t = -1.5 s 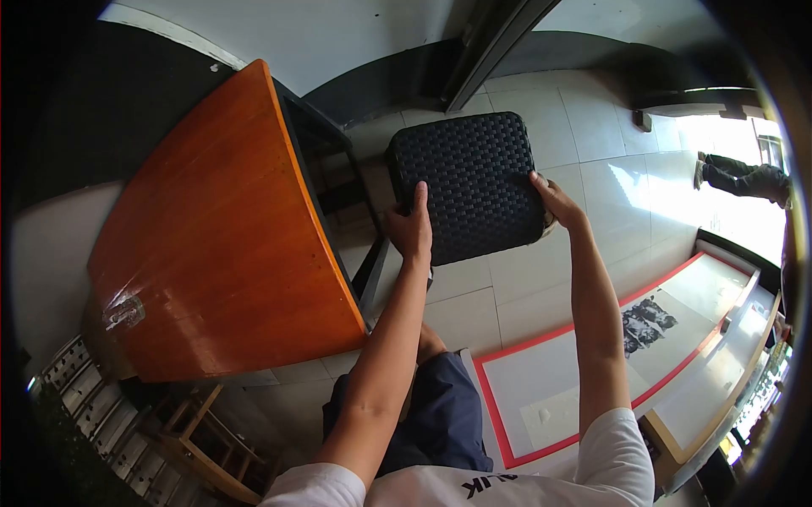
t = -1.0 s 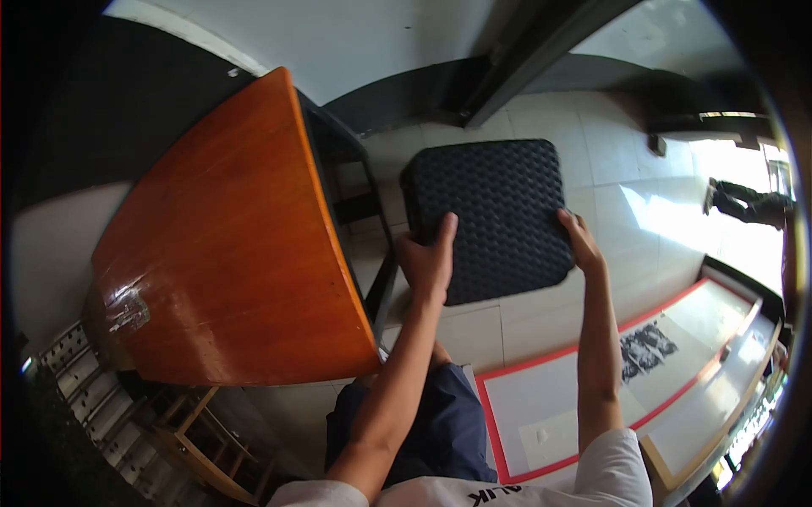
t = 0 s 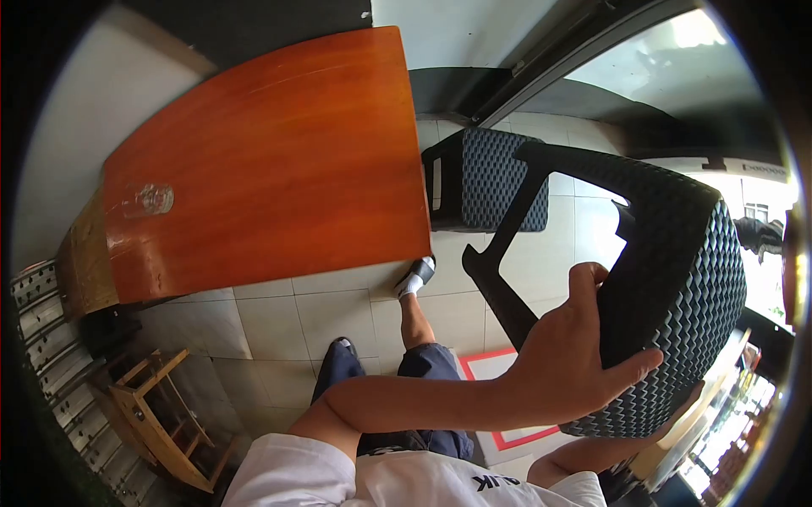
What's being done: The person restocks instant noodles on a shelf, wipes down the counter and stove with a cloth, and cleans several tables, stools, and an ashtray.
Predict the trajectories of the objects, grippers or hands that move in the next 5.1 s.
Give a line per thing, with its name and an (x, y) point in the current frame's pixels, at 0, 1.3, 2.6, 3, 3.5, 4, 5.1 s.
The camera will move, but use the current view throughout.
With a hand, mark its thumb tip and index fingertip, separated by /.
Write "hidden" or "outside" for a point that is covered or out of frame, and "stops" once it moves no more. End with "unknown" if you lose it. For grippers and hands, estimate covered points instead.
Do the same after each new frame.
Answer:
black woven plastic stool: (641, 285) (288, 295) (303, 256) (308, 255) (317, 255) stops
beige cleaning cloth: hidden (325, 321) (259, 295) (277, 282) (266, 291) (166, 314) (141, 311)
left hand: (651, 356)/(603, 280) (273, 325)/(241, 315) (281, 321)/(252, 299) (277, 322)/(253, 297) (245, 326)/(238, 307) (133, 303)/(145, 308) (154, 317)/(155, 319)
right hand: (698, 376)/(680, 357) (314, 320)/(325, 318) (273, 309)/(261, 295) (277, 301)/(273, 283) (263, 302)/(273, 299) (165, 320)/(170, 314) (148, 315)/(140, 312)

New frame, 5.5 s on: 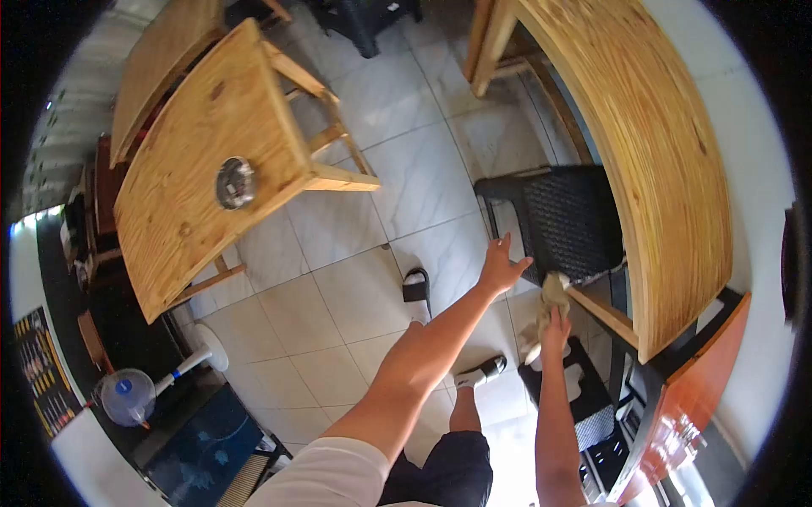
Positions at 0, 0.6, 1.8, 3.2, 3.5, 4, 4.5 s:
beige cleaning cloth: (547, 311) (409, 233) (266, 38) (167, 266) (283, 198) (319, 144) (300, 131)
round glass ashtray: (235, 183) (235, 183) (138, 300) (136, 236) (155, 223) (162, 222) (162, 222)
small knotty plywood table: (203, 158) (203, 158) (203, 158) (203, 158) (203, 158) (203, 158) (200, 176)
left hand: (526, 260)/(506, 231) (247, 192)/(196, 176) (135, 297)/(118, 301) (134, 240)/(116, 230) (154, 227)/(134, 215) (161, 279)/(163, 301) (169, 279)/(182, 290)
right hand: (552, 306)/(554, 301) (419, 220)/(415, 221) (254, 56)/(266, 39) (172, 294)/(167, 284) (300, 202)/(294, 177) (301, 119)/(326, 123) (278, 133)/(297, 121)

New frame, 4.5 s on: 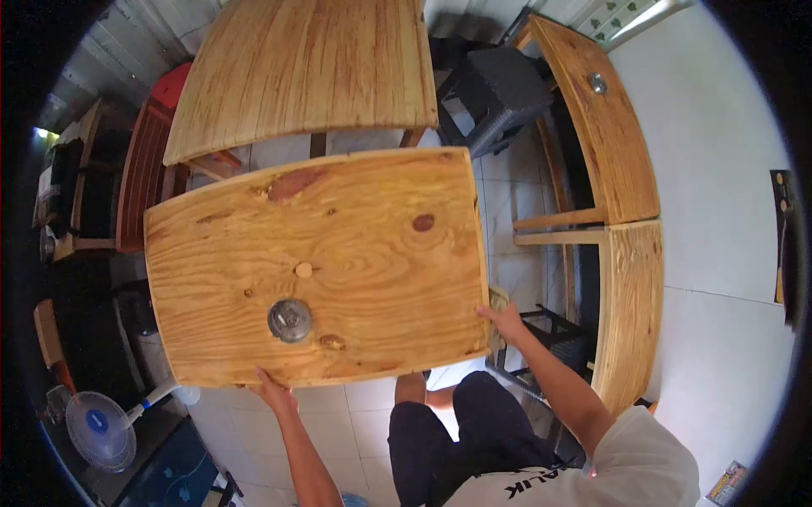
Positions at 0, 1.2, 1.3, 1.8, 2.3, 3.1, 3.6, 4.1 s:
dark gray plastic stool: (497, 96) (506, 82) (513, 79) (521, 86) (507, 98) (507, 98) hidden hidden
beige cleaning cloth: (496, 317) (514, 46) (499, 60) (530, 78) (453, 25) (358, 42) (274, 80) (235, 9)
small knotty plywood table: (317, 264) (302, 287) stops
left hand: (255, 366)/(251, 370) (501, 99)/(478, 95) (502, 98)/(480, 100) (538, 136)/(522, 137) (398, 131)/(376, 138) (352, 110)/(335, 130) (354, 107)/(332, 133) (356, 103)/(328, 129)
right hand: (477, 308)/(481, 295) (508, 54)/(507, 52) (501, 75)/(497, 69) (533, 92)/(532, 85) (467, 39)/(457, 32) (385, 41)/(375, 39) (308, 87)/(283, 84) (242, 8)/(242, 9)

